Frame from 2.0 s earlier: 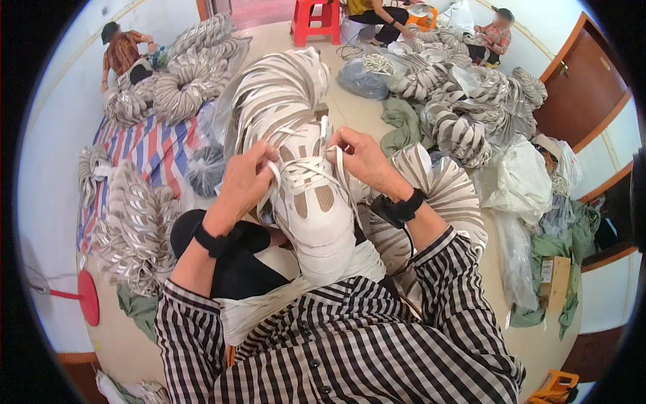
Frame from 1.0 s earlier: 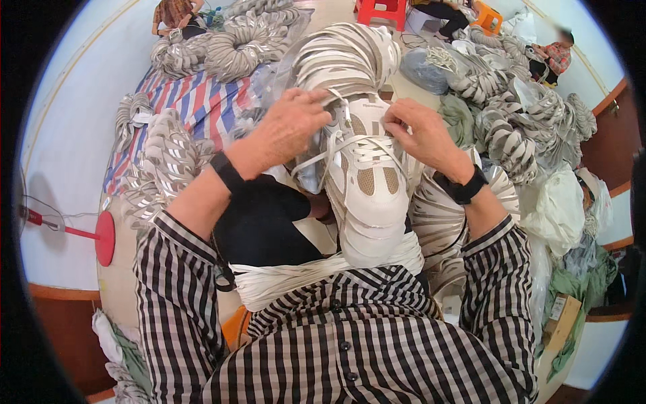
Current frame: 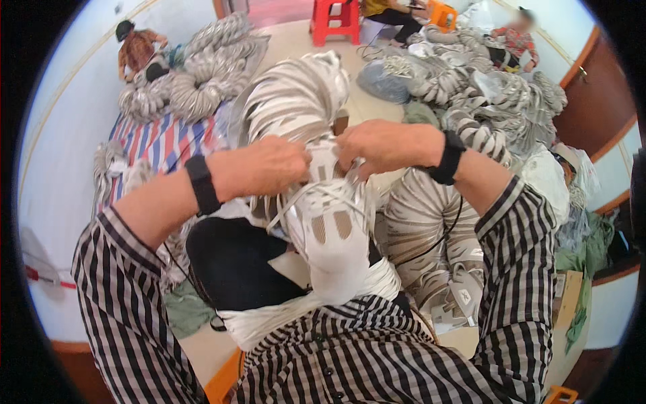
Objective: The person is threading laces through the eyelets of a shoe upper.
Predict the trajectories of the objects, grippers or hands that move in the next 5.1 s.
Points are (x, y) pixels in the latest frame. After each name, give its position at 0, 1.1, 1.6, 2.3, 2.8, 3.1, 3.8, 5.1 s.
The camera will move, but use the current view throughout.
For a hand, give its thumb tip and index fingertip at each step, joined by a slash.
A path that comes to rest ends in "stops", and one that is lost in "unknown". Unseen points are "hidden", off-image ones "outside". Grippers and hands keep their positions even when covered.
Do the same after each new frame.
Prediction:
white flat shoelace: (326, 194) (321, 190) (344, 196) (301, 224) (324, 190) (332, 184) (329, 181) (322, 184)
left hand: (287, 179)/(290, 178) (292, 173)/(288, 170) (325, 218)/(333, 207) (432, 403)/(451, 387) (391, 64)/(392, 50) (306, 178)/(306, 169) (291, 171)/(291, 167) (260, 196)/(259, 185)
right hand: (364, 179)/(351, 169) (322, 157)/(326, 158) (320, 155)/(328, 157) (245, 146)/(245, 141) (365, 210)/(367, 204) (384, 214)/(383, 209) (397, 126)/(383, 128) (350, 151)/(344, 143)

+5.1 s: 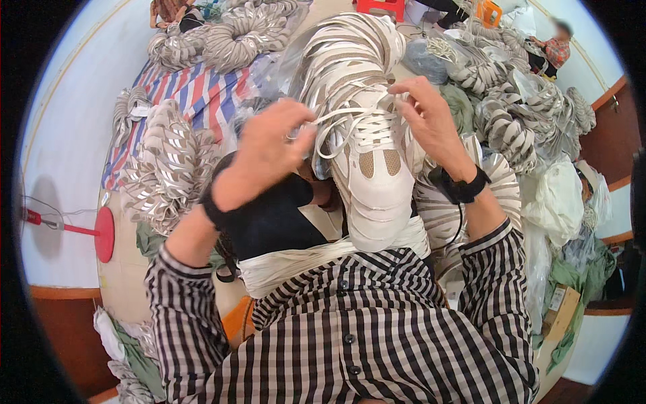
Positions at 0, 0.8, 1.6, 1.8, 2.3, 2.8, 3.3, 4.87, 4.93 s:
white and beige shoe upper: (376, 147) (375, 149) (377, 146) (379, 147) (385, 146) (385, 147) (372, 154) (359, 197) (359, 197)
white flat shoelace: (371, 127) (369, 127) (376, 124) (379, 124) (384, 125) (386, 128) (358, 126) (528, 146) (494, 130)
left hand: (308, 129)/(309, 117) (339, 115)/(342, 114) (352, 123)/(358, 118) (349, 117)/(361, 107) (354, 114)/(368, 106) (364, 109)/(366, 104) (341, 108)/(342, 102) (495, 123)/(502, 119) (459, 125)/(466, 122)
right hand: (401, 103)/(396, 95) (380, 106)/(381, 104) (507, 99)/(502, 91) (525, 99)/(523, 94) (514, 95)/(515, 98) (467, 134)/(465, 127) (358, 119)/(353, 124) unknown

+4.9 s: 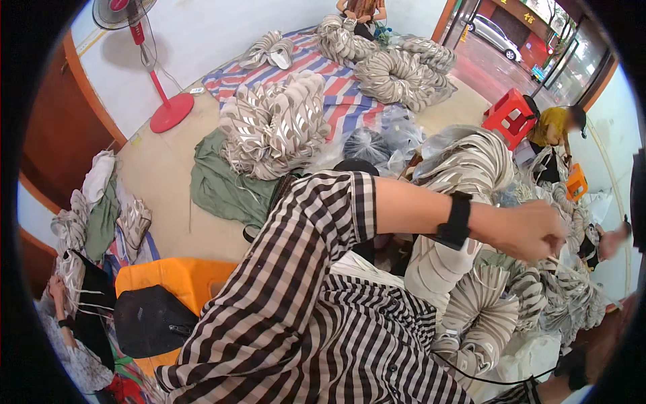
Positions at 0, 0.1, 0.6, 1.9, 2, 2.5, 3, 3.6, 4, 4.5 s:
white and beige shoe upper: (452, 252) (452, 252) (466, 238) (464, 235) (466, 236) (462, 234) (461, 241) (464, 237) stops
white flat shoelace: (555, 261) (542, 252) (486, 226) (472, 223) stops
left hand: (543, 251)/(547, 252) (523, 246)/(527, 247) (476, 213)/(477, 211) (454, 192)/(466, 190) (461, 201)/(473, 199) (476, 193)/(467, 188) (472, 198)/(474, 189) (470, 203)/(477, 193) (469, 207)/(473, 200) (469, 202)/(472, 201)

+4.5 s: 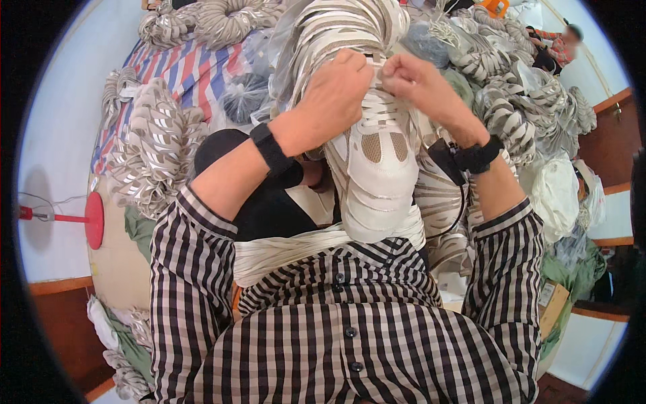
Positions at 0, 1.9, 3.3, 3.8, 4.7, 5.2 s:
white flat shoelace: (380, 106) (381, 106) (411, 147) (341, 119) (370, 101) (379, 108)
left hand: (362, 84)/(365, 79) (328, 120)/(337, 100) (187, 173)/(208, 160) (329, 184)/(353, 151) (360, 161)/(358, 167) (363, 84)/(360, 87)
right hand: (389, 82)/(390, 79) (410, 81)/(408, 81) (537, 106)/(505, 81) (351, 197)/(346, 190) (383, 153)/(379, 141) (380, 67)/(379, 66)

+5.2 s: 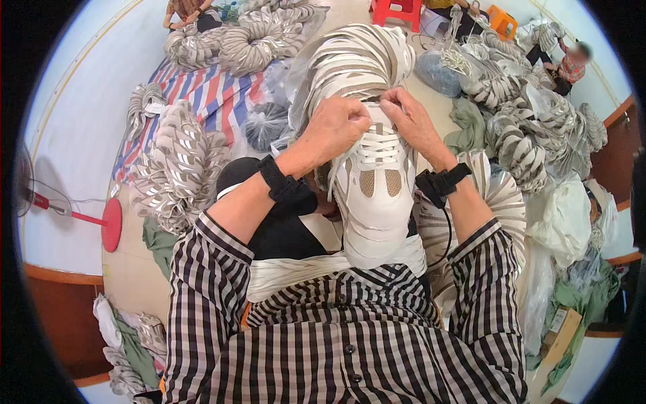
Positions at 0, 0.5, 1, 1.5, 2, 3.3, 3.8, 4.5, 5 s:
left hand: (366, 123)/(364, 124) (369, 122)/(363, 121) (375, 122)/(369, 120) (375, 119)/(373, 118) (375, 122)/(371, 127) (362, 117)/(365, 107) (327, 141)/(330, 132) (251, 135)/(255, 130) (192, 169)/(199, 157)
right hand: (383, 105)/(384, 103) (385, 106)/(386, 103) (387, 107)/(388, 102) (396, 128)/(399, 121) (405, 124)/(407, 119) (615, 202)/(613, 207) (440, 131)/(438, 120) (422, 133)/(419, 126) (487, 158)/(484, 150)

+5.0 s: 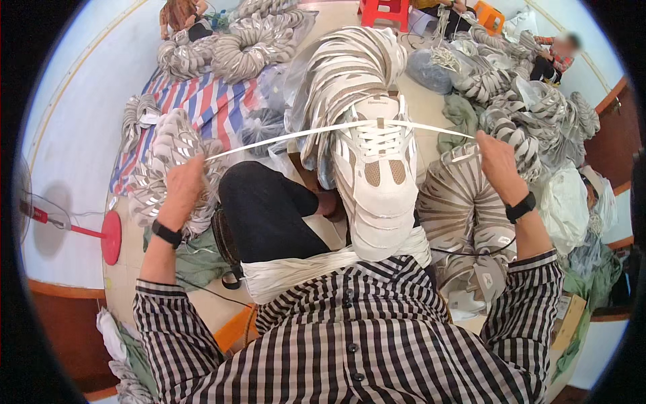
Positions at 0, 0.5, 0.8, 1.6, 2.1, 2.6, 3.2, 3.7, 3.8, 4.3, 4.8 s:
white and beige shoe upper: (383, 155) (383, 155) (383, 155) (375, 161) (371, 167) (372, 167) (371, 170) (387, 168) (390, 169) (398, 167) (398, 169)
left hand: (195, 172)/(201, 160) (162, 208)/(163, 206) (169, 193)/(170, 187) (339, 123)/(344, 117) (335, 131)/(343, 122) (330, 138)/(338, 128) (329, 129)/(331, 124) (339, 127)/(341, 121) (342, 128)/(345, 123) (340, 127)/(350, 121) (348, 119)/(358, 114)
right hand: (485, 150)/(482, 142) (553, 184)/(551, 179) (563, 193)/(561, 189) (418, 130)/(414, 125) (419, 130)/(412, 122) (416, 119)/(407, 114) (414, 125)/(410, 118) stops

